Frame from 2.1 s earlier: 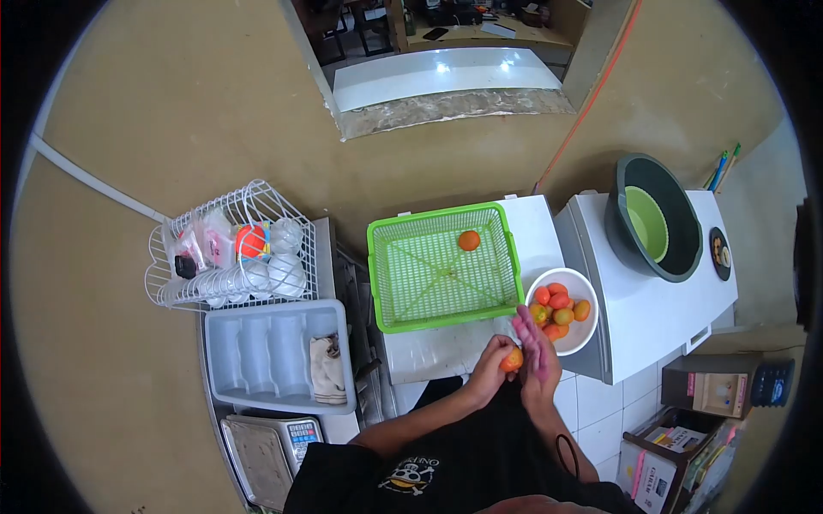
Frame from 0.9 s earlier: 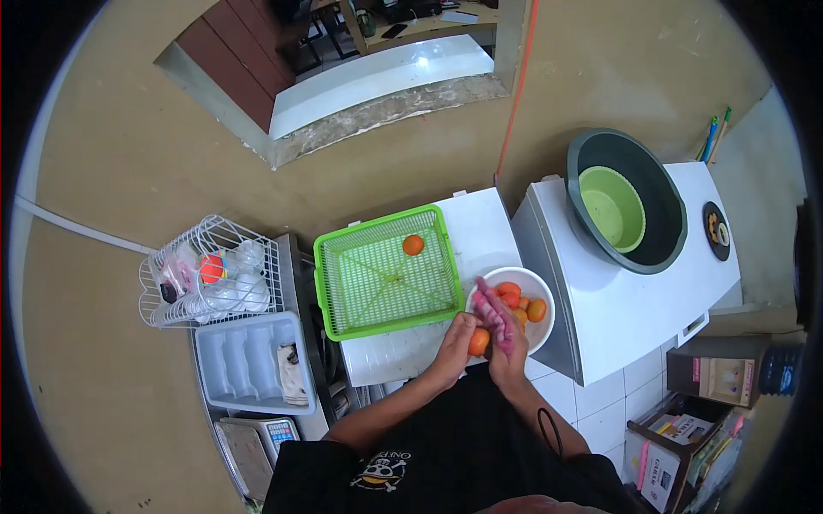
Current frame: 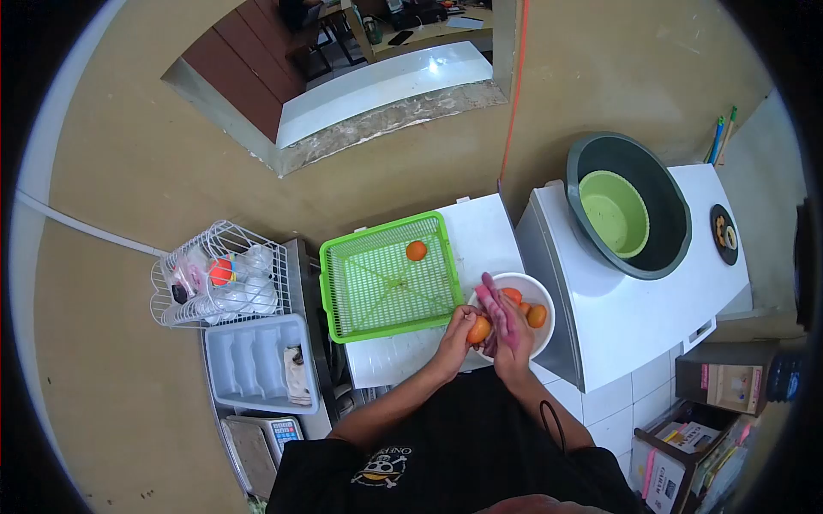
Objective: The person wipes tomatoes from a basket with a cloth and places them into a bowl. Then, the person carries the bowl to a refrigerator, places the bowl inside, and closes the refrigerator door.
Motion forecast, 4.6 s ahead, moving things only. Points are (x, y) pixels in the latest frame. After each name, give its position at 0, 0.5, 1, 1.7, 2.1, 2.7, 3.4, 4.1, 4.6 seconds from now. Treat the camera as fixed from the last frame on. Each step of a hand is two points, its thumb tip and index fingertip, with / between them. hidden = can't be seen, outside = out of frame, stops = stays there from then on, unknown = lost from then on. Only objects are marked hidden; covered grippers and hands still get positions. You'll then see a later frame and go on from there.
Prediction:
pink checked cloth: (496, 310) (521, 319) (582, 360) (562, 360) (454, 317) (483, 338) (452, 361) (494, 340) (502, 327)
orange-red tomato: (478, 329) (484, 335) (497, 334) (499, 331) (499, 331) (499, 331) (499, 331) hidden hidden
orange-red tomato: (415, 251) (415, 251) (415, 251) (413, 247) (457, 313) (459, 330) (461, 328) (463, 327) (473, 328)
left hand: (469, 316)/(480, 305) (480, 317)/(491, 305) (499, 345)/(509, 321) (422, 247)/(409, 235) (446, 290)/(462, 273) (446, 304)/(471, 318) (449, 320)/(472, 313) (454, 304)/(478, 303) (467, 305)/(488, 302)
right hand: (493, 331)/(492, 304) (506, 329)/(502, 308) (590, 351)/(587, 339) (580, 343)/(579, 329) (461, 316)/(461, 282) (480, 323)/(477, 294) (441, 369)/(438, 336) (486, 333)/(494, 306) (486, 337)/(488, 310)

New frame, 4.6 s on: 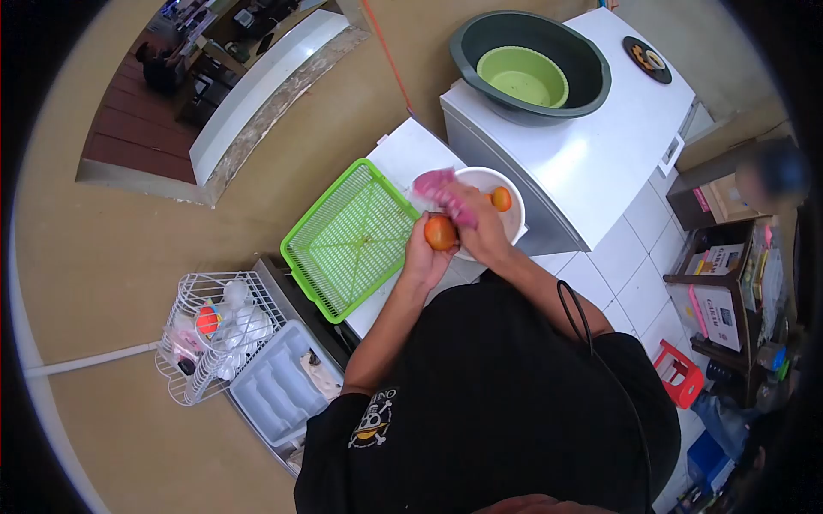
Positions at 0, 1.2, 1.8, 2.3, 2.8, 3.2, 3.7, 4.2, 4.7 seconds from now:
pink checked cloth: (444, 194) (515, 197) (435, 219) (402, 432) outside outside outside hidden hidden
white plastic bowl of tomatoes: (481, 212) (478, 213) (456, 299) (473, 449) (526, 498) (546, 501) (579, 512) outside outside
left hand: (421, 212)/(440, 201) (465, 248)/(453, 235) (468, 350)/(451, 330) (509, 473)/(495, 464) (549, 504)/(542, 497) (562, 503)/(556, 496) (593, 509)/(591, 504) outside outside
right hand: (451, 228)/(438, 202) (547, 170)/(542, 159) (449, 160)/(430, 150) (379, 408)/(378, 407) (439, 505)/(438, 503) (468, 507)/(459, 510) outside outside outside

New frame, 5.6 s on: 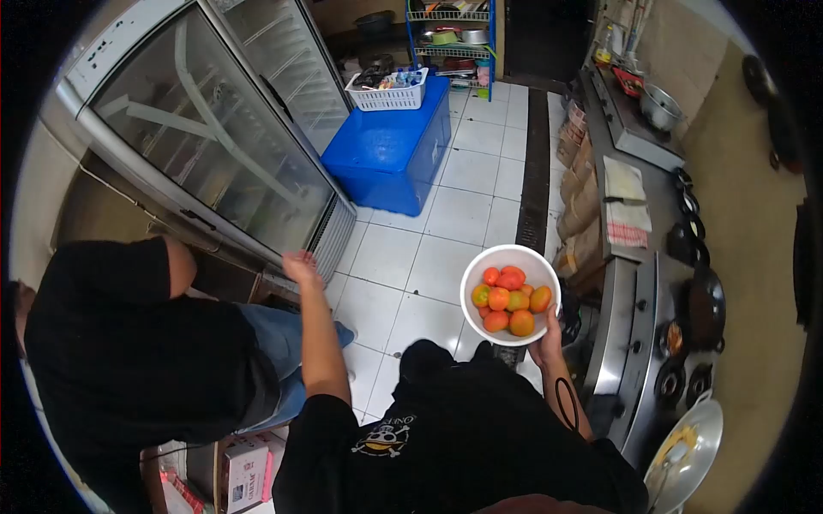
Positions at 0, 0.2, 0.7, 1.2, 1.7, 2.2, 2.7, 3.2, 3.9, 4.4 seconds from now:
white plastic bowl of tomatoes: (511, 294) (479, 215) (432, 164) (428, 135) (442, 153) (420, 160) (337, 160) (257, 153) (232, 146) (231, 155)
glass refrigerator door: (212, 148) (214, 129) (214, 123) (224, 115) (258, 74) (301, 57) (309, 55) (295, 50) (305, 53) (310, 51)
left hand: (283, 252)/(295, 250) (214, 220)/(226, 215) (144, 199)/(149, 212) (147, 189)/(153, 205) (229, 140)/(214, 151) (324, 73)/(308, 80) (316, 183)/(324, 181) (238, 165)/(251, 163) (226, 149)/(229, 150) (226, 156)/(231, 161)
right hand: (554, 303)/(532, 292) (523, 215)/(501, 214) (464, 158)/(451, 165) (460, 129)/(446, 137) (476, 141)/(460, 151) (453, 139)/(438, 153) (356, 129)/(358, 127) (332, 82)/(344, 59) (346, 74)/(356, 65) (347, 72)/(357, 64)

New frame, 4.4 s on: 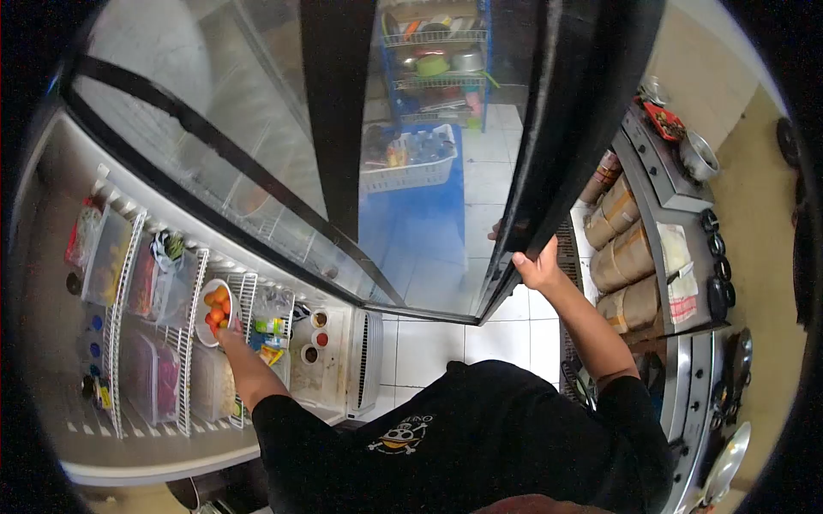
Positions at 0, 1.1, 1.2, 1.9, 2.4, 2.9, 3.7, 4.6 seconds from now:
glass refrigerator door: (379, 173) (346, 360) (348, 356) (227, 348) (314, 326) hidden hidden hidden
left hand: (210, 319)/(218, 318) (419, 414)/(381, 469) (401, 445)/(369, 496) (235, 481)/(239, 504) (264, 359)/(251, 386) (563, 342)/(556, 341) outside outside
right hand: (510, 256)/(506, 221) (606, 346)/(600, 333) (616, 341)/(612, 329) (618, 334)/(614, 329) (633, 363)/(630, 362) (633, 461)/(628, 466) outside outside

